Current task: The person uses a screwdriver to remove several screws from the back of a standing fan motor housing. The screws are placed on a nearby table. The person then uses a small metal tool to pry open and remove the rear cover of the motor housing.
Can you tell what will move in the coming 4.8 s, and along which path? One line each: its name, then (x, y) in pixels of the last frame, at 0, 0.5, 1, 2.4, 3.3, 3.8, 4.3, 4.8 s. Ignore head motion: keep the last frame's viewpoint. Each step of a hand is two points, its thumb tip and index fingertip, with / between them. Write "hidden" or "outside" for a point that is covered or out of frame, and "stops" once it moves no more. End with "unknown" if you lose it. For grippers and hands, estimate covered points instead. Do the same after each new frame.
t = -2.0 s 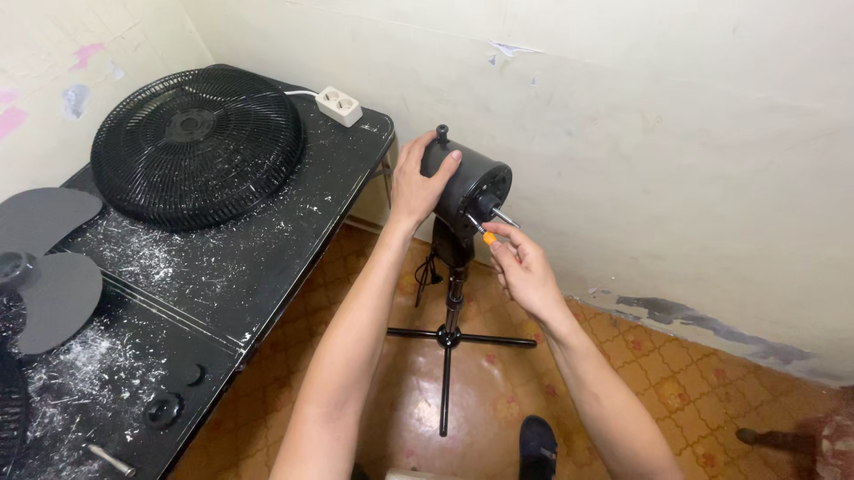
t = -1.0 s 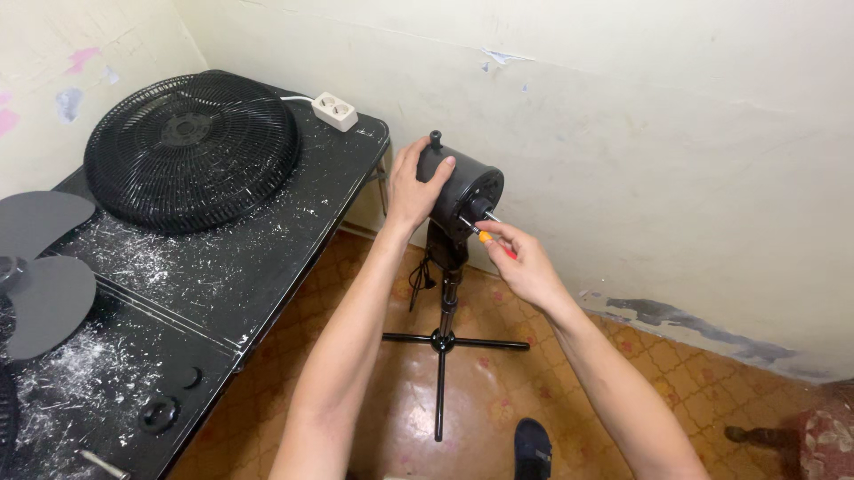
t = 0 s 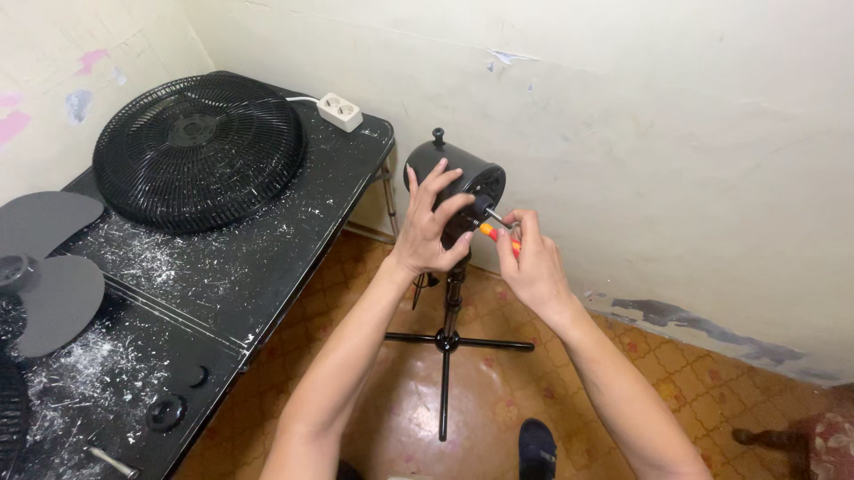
left hand: (466, 229)/(467, 197) (466, 227)/(472, 213) (475, 230)/(477, 217) (466, 225)/(467, 211) (456, 228)/(462, 204) (454, 235)/(454, 211) (478, 233)/(488, 238) (473, 236)/(490, 222)
right hand: (503, 232)/(512, 219) (523, 238)/(515, 252) (500, 258)/(514, 237) (500, 243)/(506, 223) (495, 248)/(499, 229) (485, 254)/(491, 240) (497, 259)/(492, 239) (509, 259)/(513, 249)

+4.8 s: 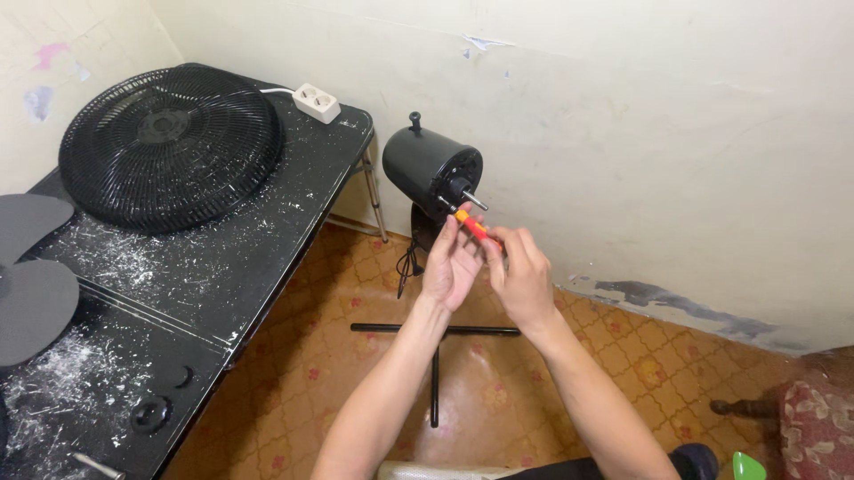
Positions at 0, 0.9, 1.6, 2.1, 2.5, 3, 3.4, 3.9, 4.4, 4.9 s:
red and yellow screwdriver: (470, 223) (462, 221) (457, 219) (453, 217) stops
left hand: (453, 224)/(469, 210) (430, 217)/(444, 199) (435, 205)/(445, 197) (432, 203)/(443, 193) (433, 205)/(442, 195) (432, 202)/(443, 191) (431, 204)/(440, 194) (428, 199)/(437, 191) (430, 199)/(441, 192) (427, 201)/(436, 197)
right hand: (488, 244)/(492, 234) (474, 245)/(469, 218) (466, 236)/(453, 204) (463, 232)/(452, 214) (462, 229)/(456, 207) (456, 225)/(452, 204) (459, 230)/(453, 205) (454, 223)/(445, 201) (449, 234)/(447, 218) (452, 231)/(447, 209)

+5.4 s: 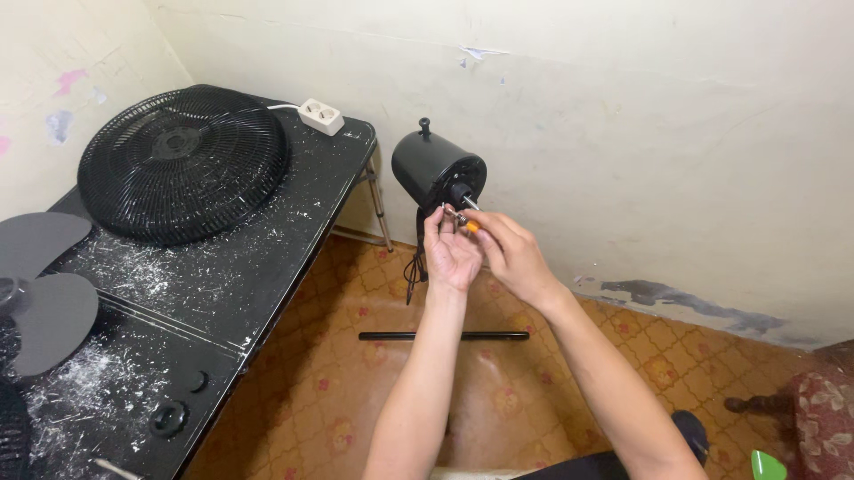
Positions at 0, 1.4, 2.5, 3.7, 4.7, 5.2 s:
red and yellow screwdriver: (472, 227) (480, 263) (433, 257) (191, 319) (178, 337) (181, 340)
small silver screw: (446, 207) (446, 250) (389, 241) (170, 331) (165, 352) (165, 355)
left hand: (439, 209)/(447, 210) (396, 206)/(458, 175) (323, 205)/(400, 164) (27, 415)/(55, 369) (21, 427)/(47, 396) (37, 410)/(62, 380)
right hand: (482, 234)/(470, 212) (454, 262)/(453, 249) (409, 254)/(398, 237) (178, 335)/(177, 330) (177, 351)/(171, 346) (177, 356)/(172, 350)

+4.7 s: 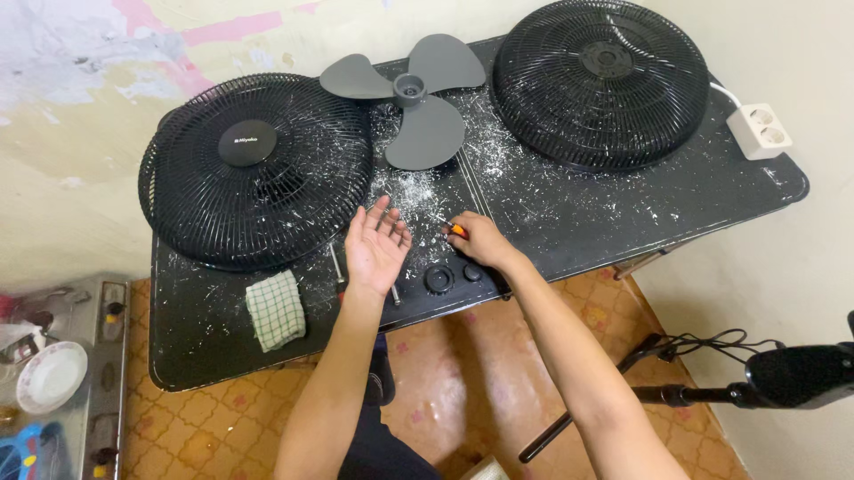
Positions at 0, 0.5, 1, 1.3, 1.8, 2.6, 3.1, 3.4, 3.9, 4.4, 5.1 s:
red and yellow screwdriver: (459, 231) (459, 234) (482, 230) (593, 275) outside outside outside outside outside outside outside
left hand: (361, 210)/(384, 202) (374, 207)/(397, 200) (398, 203)/(420, 199) (469, 204)/(495, 212) (683, 301)/(715, 325) (762, 345)/(789, 367) outside outside outside outside outside
right hand: (450, 239)/(450, 232) (446, 242)/(447, 235) (464, 233)/(465, 225) (576, 273)/(568, 267) outside outside outside outside outside outside outside

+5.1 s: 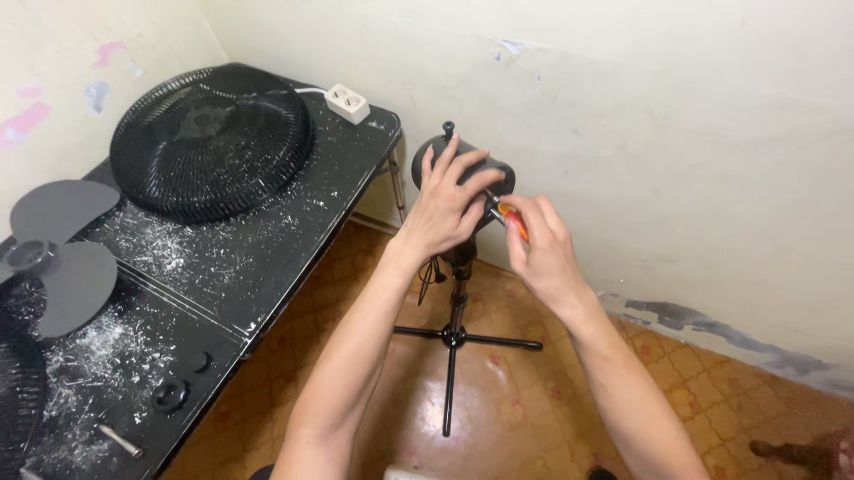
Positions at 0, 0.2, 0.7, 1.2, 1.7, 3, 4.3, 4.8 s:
left hand: (480, 202)/(493, 174) (481, 208)/(493, 190) (481, 205)/(493, 188) (485, 201)/(491, 174) (486, 197)/(484, 157) (487, 195)/(484, 159) (484, 194)/(483, 157) (477, 201)/(478, 167)
right hand: (511, 220)/(507, 199) (507, 228)/(512, 212) (536, 217)/(532, 217) (526, 224)/(531, 207) (514, 227)/(519, 205) (537, 217)/(545, 193) (529, 214)/(533, 193) (521, 232)/(520, 215)

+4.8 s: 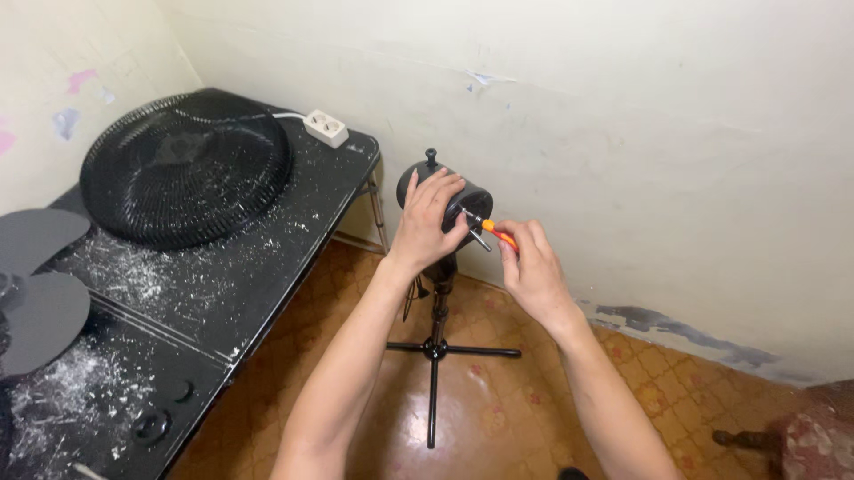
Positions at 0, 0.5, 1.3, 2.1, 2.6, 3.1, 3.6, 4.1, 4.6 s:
red and yellow screwdriver: (495, 229) (496, 228) (496, 225) (487, 223) (504, 242) (503, 248) (473, 255) (388, 246) (263, 276)
small silver screw: (464, 211) (466, 208) (469, 205) (465, 201) (475, 213) (484, 218) (429, 222) (353, 229) (235, 267)
left hand: (460, 215)/(460, 182) (463, 211)/(463, 177) (465, 234)/(469, 218) (441, 220)/(467, 203) (455, 211)/(476, 219) (476, 217)/(483, 219) (416, 221)/(426, 215) (342, 234)/(346, 226) (242, 270)/(228, 258)
right hand: (504, 244)/(502, 228) (503, 236)/(503, 227) (497, 232)/(492, 204) (489, 232)/(470, 198) (503, 249)/(486, 210) (502, 256)/(492, 218) (451, 250)/(452, 234) (356, 239)/(360, 227) (248, 281)/(231, 265)

